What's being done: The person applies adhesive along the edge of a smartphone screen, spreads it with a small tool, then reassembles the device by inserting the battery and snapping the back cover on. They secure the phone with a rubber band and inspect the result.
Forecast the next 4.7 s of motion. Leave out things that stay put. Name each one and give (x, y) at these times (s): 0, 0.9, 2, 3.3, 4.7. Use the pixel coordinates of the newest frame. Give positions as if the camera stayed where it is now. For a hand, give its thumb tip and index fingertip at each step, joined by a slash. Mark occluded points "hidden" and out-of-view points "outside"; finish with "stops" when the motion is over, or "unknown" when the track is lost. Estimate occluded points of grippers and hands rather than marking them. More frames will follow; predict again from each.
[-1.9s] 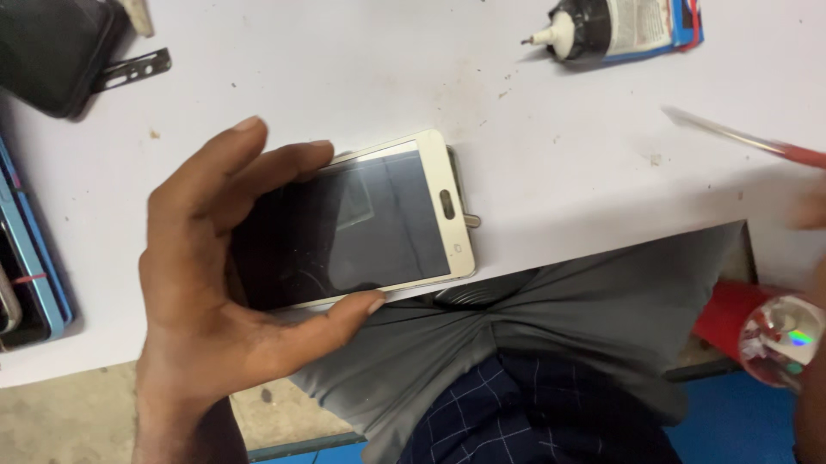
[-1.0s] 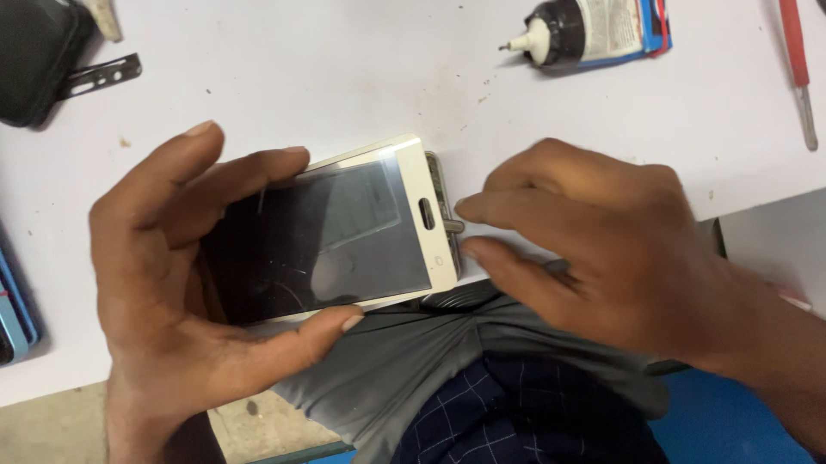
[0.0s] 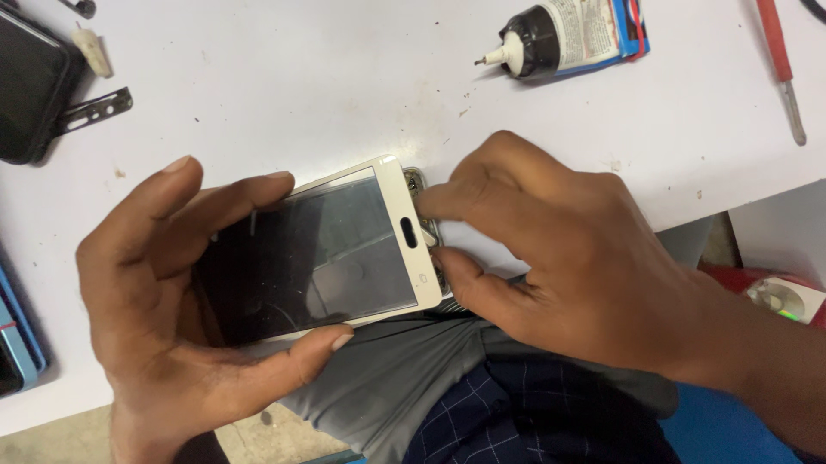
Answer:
gold Samsung smartphone: (312, 255) (310, 252) (311, 250) (319, 259) (330, 241)
left hand: (346, 326)/(188, 167) (345, 320)/(189, 160) (351, 315)/(237, 164) (355, 323)/(328, 264) (298, 303)/(264, 257)
right hand: (444, 266)/(428, 213) (433, 253)/(415, 202) (458, 296)/(418, 163) (424, 323)/(389, 205) (383, 294)/(372, 186)

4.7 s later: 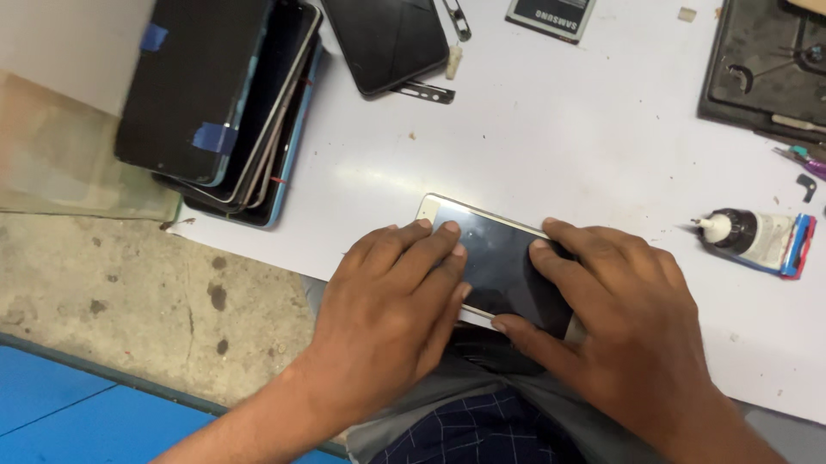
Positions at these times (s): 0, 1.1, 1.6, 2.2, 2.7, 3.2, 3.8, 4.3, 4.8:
gold Samsung smartphone: (501, 268) (520, 274) (569, 258) (548, 228) (519, 193) (425, 231) (431, 250) (460, 234) (483, 246)
Samsung phone battery: (552, 10) (552, 10) (552, 10) (552, 10) (552, 10) (552, 10) (555, 54) (608, 222) (537, 274)
left hand: (463, 294)/(460, 253) (454, 229)/(428, 237) (521, 251)/(508, 229) (522, 216)/(527, 196) (524, 196)/(518, 184) (348, 177)/(480, 164) (355, 193)/(489, 183) (401, 186)/(511, 183) (435, 194)/(554, 202)
right hand: (505, 323)/(542, 251) (528, 327)/(575, 257) (594, 314)/(642, 253) (608, 262)/(583, 257) (538, 250)/(562, 229) (588, 79)/(625, 28) (555, 52)/(605, 37) (694, 210)/(653, 200) (571, 335)/(594, 303)

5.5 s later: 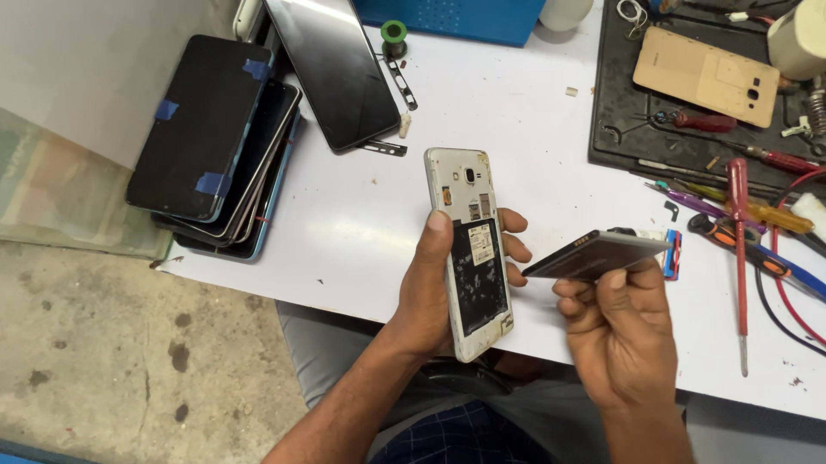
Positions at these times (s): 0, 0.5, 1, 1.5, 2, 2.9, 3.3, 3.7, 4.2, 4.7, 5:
gold Samsung smartphone: (469, 253) (458, 244) (457, 252) (461, 248) (481, 223) (427, 221) (421, 226) (426, 224) (440, 229) (433, 231) (434, 224)
Samsung phone battery: (596, 255) (499, 302) (472, 280) (471, 266) (458, 256) (436, 239) (425, 241) (430, 241) (443, 247) (439, 260) hidden
gold phone back cover: (706, 76) (706, 76) (706, 76) (706, 76) (706, 76) (706, 76) (675, 64) (684, 66) (754, 111) (476, 233) (482, 206)
left hand: (433, 215)/(508, 218) (418, 204)/(507, 216) (416, 214)/(504, 226) (428, 215)/(506, 230) (496, 227)/(470, 223) (418, 182)/(451, 199) (387, 176)/(451, 185) (387, 176)/(449, 175) (399, 180)/(471, 177) (403, 193)/(459, 184) (415, 201)/(469, 210)
right hand: (618, 271)/(614, 249) (541, 328)/(541, 315) (507, 346)/(477, 296) (486, 351)/(476, 284) (497, 273)/(512, 254) (478, 291)/(480, 245) (632, 92)/(656, 27) (645, 94)/(688, 23) (745, 167)/outside (478, 308)/(515, 258) (448, 318)/(482, 261)

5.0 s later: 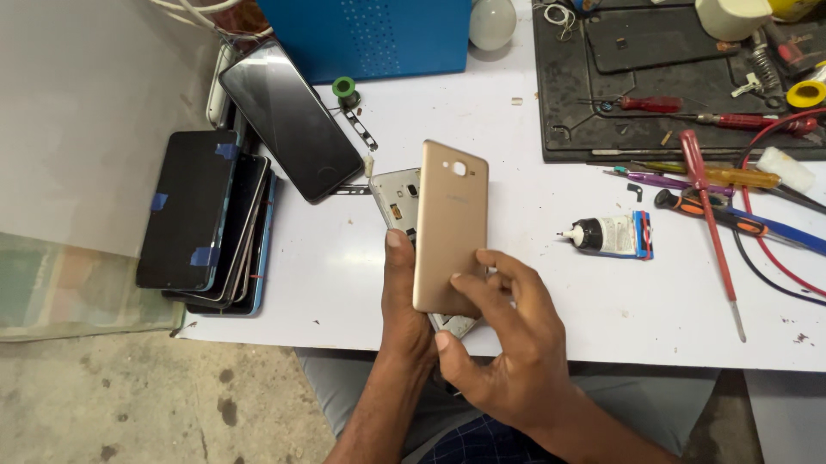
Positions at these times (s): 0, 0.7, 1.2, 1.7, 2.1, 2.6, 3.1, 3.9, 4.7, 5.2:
gold Samsung smartphone: (418, 251) (435, 245) (436, 254) (436, 257) (450, 265) (472, 239) (484, 230) (468, 247) (493, 261) (496, 272)
gold phone back cover: (450, 229) (467, 234) (449, 254) (444, 252) (455, 262) hidden hidden hidden hidden hidden
left hand: (391, 236)/(451, 231) (436, 259)/(439, 234) (403, 259)/(436, 203) (390, 256)/(447, 208) (445, 246)/(447, 220) (468, 236)/(441, 214) (452, 232)/(456, 220) (476, 237)/(456, 216) (421, 206)/(442, 195) (425, 226)/(441, 216)
right hand: (440, 337)/(463, 279) (448, 329)/(483, 252) (453, 356)/(467, 268) (440, 361)/(459, 266) (457, 360)/(474, 286) (512, 302)/(510, 265) (539, 290)/(517, 268) (509, 309)/(519, 268) (545, 312)/(548, 285) (556, 314)/(553, 287)

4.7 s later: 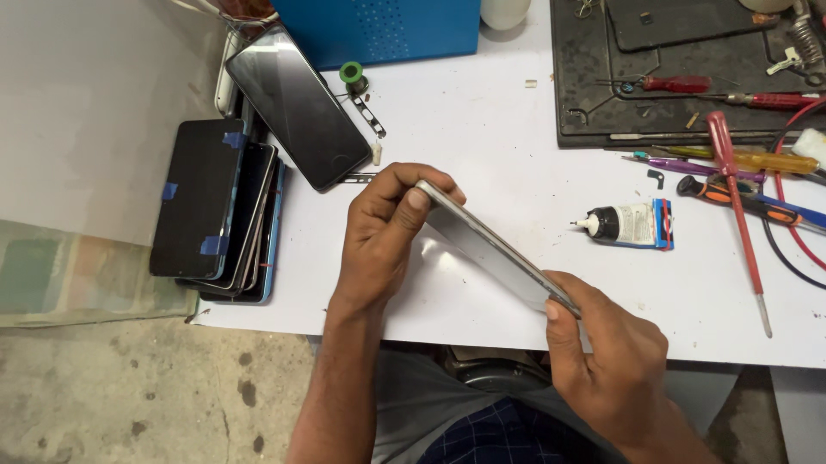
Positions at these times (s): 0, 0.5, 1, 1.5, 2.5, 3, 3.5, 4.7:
gold Samsung smartphone: (497, 250) (500, 261) (494, 257) (500, 254) (469, 225) (466, 258) (487, 277) (532, 294)
gold phone back cover: hidden hidden hidden hidden (469, 225) (466, 258) (487, 277) (532, 297)
left hand: (423, 194)/(445, 183) (427, 214)/(444, 204) (413, 201)/(425, 191) (423, 219)/(423, 188) (446, 250)/(466, 231) (415, 243)/(452, 273) (447, 264)/(474, 271) (495, 253)/(511, 253)
right hand: (550, 301)/(554, 274) (562, 304)/(560, 276) (564, 284)/(560, 270) (553, 295)/(572, 269) (523, 272)/(521, 277) (502, 280)/(503, 278) (530, 263)/(526, 280) (580, 245)/(564, 244)

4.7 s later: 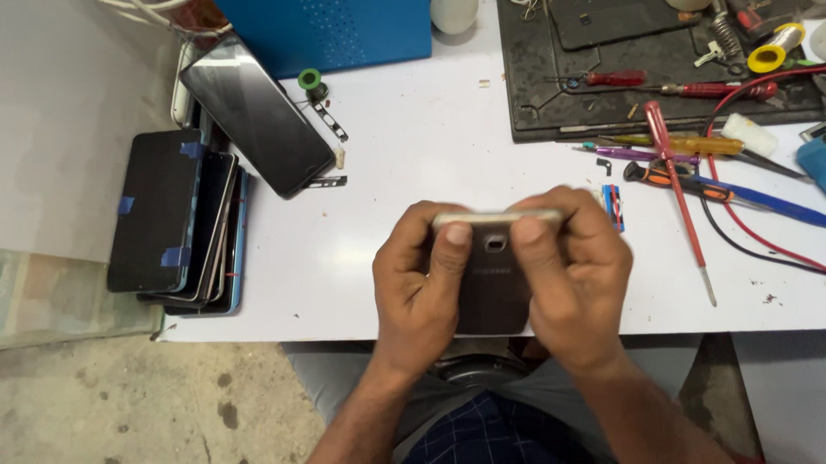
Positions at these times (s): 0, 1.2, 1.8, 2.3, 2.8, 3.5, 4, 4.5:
gold Samsung smartphone: (494, 271) (488, 199) (447, 240) (440, 256) (439, 239) (460, 214) (396, 236) (424, 254)
gold phone back cover: (494, 273) (488, 199) (444, 240) (436, 259) (437, 239) (460, 214) hidden hidden
left hand: (456, 233)/(473, 234) (477, 269)/(474, 251) (449, 217)/(440, 196) (415, 213)/(423, 200) (388, 212)/(421, 223) (425, 239)/(450, 232) (407, 238)/(402, 272) (414, 256)/(419, 246)
right hand: (534, 220)/(521, 222) (507, 253)/(493, 266) (472, 294)/(506, 318) (459, 309)/(485, 322) (473, 295)/(494, 319) (494, 274)/(488, 295) (438, 307)/(447, 303) (454, 239)/(459, 241)

